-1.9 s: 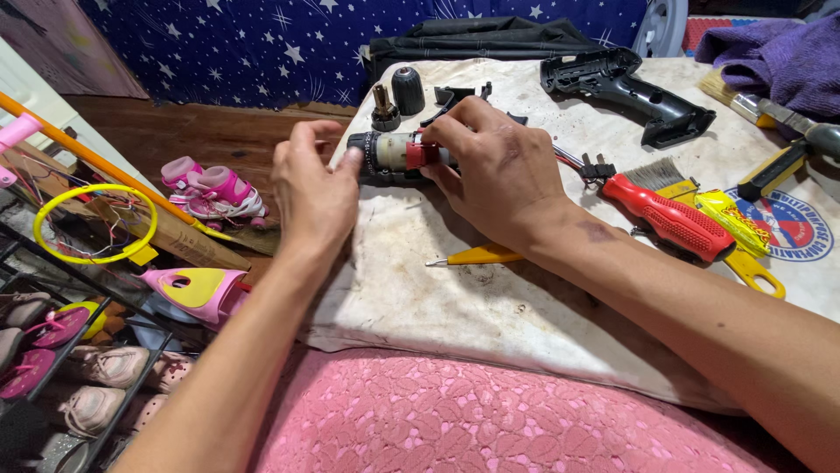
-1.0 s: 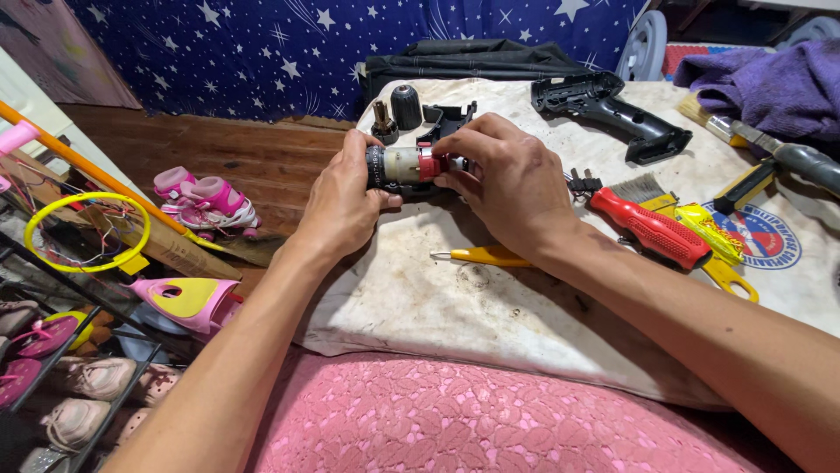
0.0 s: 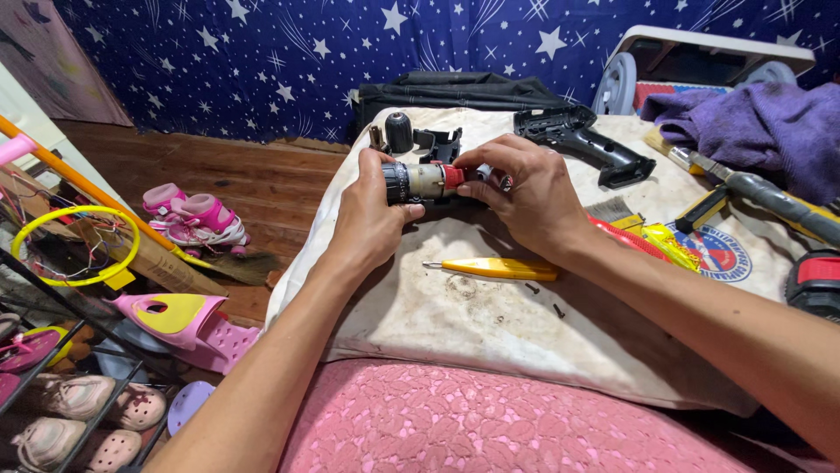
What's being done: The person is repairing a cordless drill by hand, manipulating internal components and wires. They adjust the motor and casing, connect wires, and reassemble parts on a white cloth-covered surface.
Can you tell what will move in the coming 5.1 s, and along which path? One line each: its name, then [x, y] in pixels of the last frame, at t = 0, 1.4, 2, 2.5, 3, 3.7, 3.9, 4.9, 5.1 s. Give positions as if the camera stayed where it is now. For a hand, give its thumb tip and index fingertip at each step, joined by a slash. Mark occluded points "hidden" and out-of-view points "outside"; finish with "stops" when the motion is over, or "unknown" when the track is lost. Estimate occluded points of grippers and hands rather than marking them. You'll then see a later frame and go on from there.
drill motor and gearbox assembly: [428, 181] [455, 165] [457, 164] [460, 161] [462, 162] [461, 165] [461, 166] [432, 187] [428, 193]
red plastic speed selector: [451, 176] [481, 168] [482, 170] [489, 167] [490, 169] [481, 172] [481, 172] [451, 188] [446, 193]
left hand: [421, 207]/[386, 166] [449, 182]/[411, 152] [450, 180]/[409, 151] [460, 178]/[418, 150] [463, 176]/[422, 153] [463, 182]/[431, 141] [462, 183]/[430, 145] [438, 208]/[409, 174] [434, 213]/[406, 180]
right hand: [462, 191]/[458, 164] [488, 182]/[484, 157] [491, 184]/[487, 157] [490, 180]/[489, 160] [490, 182]/[489, 161] [484, 183]/[488, 167] [485, 181]/[489, 168] [457, 202]/[466, 182] [452, 207]/[453, 191]

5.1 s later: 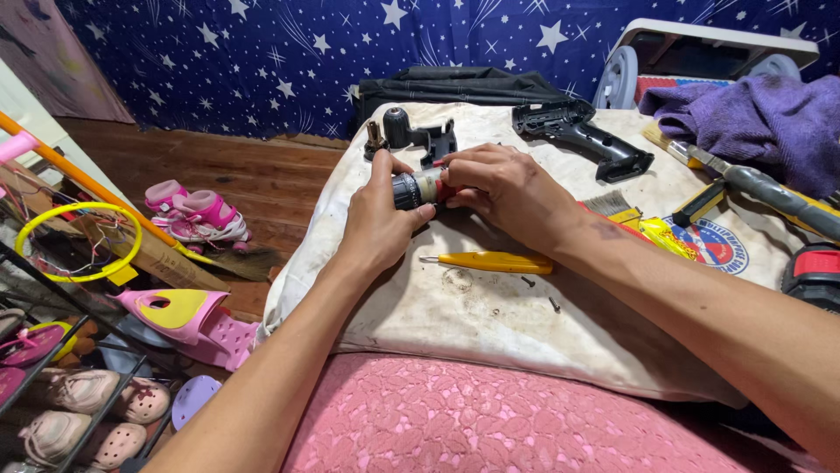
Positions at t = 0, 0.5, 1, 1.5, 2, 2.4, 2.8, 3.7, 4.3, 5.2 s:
red plastic speed selector: [444, 188] [448, 193] [447, 197] [447, 201] [447, 201] [447, 200] [450, 194] [416, 204] [410, 209] hidden
black drill casing half with motor cradle: [440, 146] [440, 146] [440, 146] [440, 146] [440, 146] [448, 145] [446, 145] [458, 150] [460, 152] [465, 157]
left hand: [433, 208]/[404, 175] [438, 192]/[417, 176] [445, 205]/[427, 179] [443, 202]/[425, 172] [440, 193]/[427, 181] [441, 194]/[425, 176] [442, 196]/[424, 177] [413, 226]/[416, 178] [407, 232]/[411, 182] [452, 230]/[444, 167]
right hand: [451, 202]/[451, 185] [450, 205]/[449, 186] [451, 204]/[454, 199] [452, 203]/[453, 199] [449, 203]/[450, 193] [459, 200]/[449, 190] [467, 190]/[455, 176] [510, 172]/[490, 151] [486, 180]/[473, 173] [485, 183]/[472, 176]

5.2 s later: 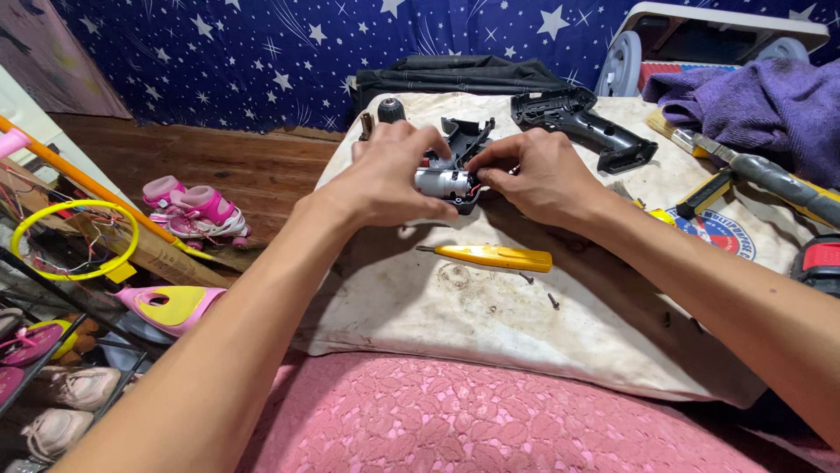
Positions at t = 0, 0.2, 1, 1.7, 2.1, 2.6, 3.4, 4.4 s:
left hand: [449, 222]/[441, 158] [455, 224]/[443, 166] [456, 223]/[445, 170] [450, 221]/[444, 176] [452, 219]/[446, 173] [452, 218]/[448, 168] [448, 218]/[444, 167] [423, 236]/[439, 184]
right hand: [483, 174]/[471, 167] [483, 173]/[471, 166] [481, 174]/[473, 166] [480, 176]/[473, 167] [481, 173]/[474, 166] [480, 171]/[472, 166] [475, 170]/[475, 168] [479, 193]/[466, 181]

